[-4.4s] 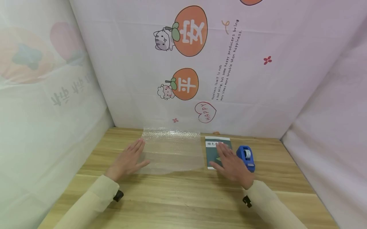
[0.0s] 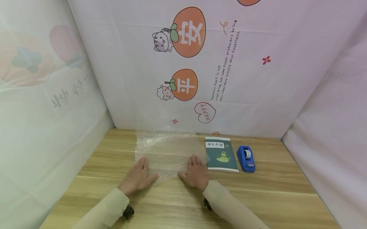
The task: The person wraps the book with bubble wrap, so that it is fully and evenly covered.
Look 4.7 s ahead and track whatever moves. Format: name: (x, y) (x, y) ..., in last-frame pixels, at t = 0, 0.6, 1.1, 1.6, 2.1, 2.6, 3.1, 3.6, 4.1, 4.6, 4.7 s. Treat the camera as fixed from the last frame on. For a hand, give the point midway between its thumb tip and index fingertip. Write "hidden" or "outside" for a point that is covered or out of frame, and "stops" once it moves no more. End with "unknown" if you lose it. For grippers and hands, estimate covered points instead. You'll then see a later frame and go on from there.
clear bubble wrap sheet: (170, 155) (167, 157) (165, 157) (164, 156) (163, 155) (161, 155) (161, 153) stops
left hand: (155, 166) (150, 160) (151, 162) (151, 163) (151, 162) (151, 162) (152, 160) (153, 159) (161, 155) (180, 151) (185, 150)
right hand: (188, 165) (190, 164) (192, 163) (192, 161) (187, 162) (185, 164) (186, 162) (186, 162) (192, 157) (206, 150) (210, 150)

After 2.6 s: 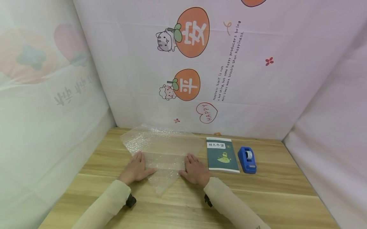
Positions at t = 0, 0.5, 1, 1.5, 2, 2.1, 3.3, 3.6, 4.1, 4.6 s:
left hand: (152, 162) (153, 160) (154, 158) (163, 154) (182, 150) (186, 149) (213, 152) stops
right hand: (186, 164) (187, 162) (187, 162) (193, 157) (208, 151) (211, 150) (234, 148) stops

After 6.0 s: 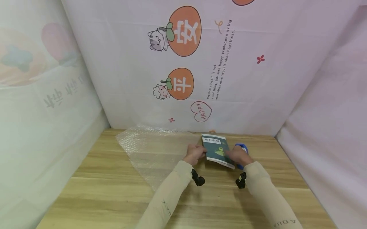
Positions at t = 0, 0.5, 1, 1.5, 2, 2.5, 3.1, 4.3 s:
green book: (217, 151) (217, 149) (216, 148) (213, 144) (201, 140) (186, 140) (173, 141) (159, 146)
left hand: (211, 150) (209, 149) (207, 148) (203, 145) (192, 143) (178, 143) (164, 145) (150, 149)
right hand: (231, 155) (233, 157) (231, 156) (227, 151) (216, 146) (201, 144) (188, 147) (173, 151)

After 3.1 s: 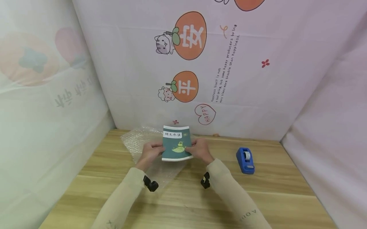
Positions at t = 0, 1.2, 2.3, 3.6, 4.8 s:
clear bubble wrap sheet: (161, 153) (161, 153) (161, 153) (162, 156) (167, 158)
green book: (177, 143) (163, 147) (162, 149) (162, 149) (167, 152)
left hand: (167, 146) (154, 150) (153, 152) (154, 160) (159, 165)
right hand: (191, 149) (176, 152) (176, 154) (181, 158) (188, 164)

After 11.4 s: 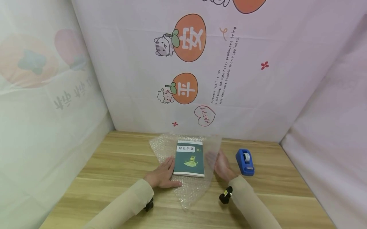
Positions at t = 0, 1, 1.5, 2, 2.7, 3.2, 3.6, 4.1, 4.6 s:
right hand: (218, 148) (210, 148) (201, 151) (197, 154) (194, 160) (192, 161) (192, 161) (193, 162) (194, 168)

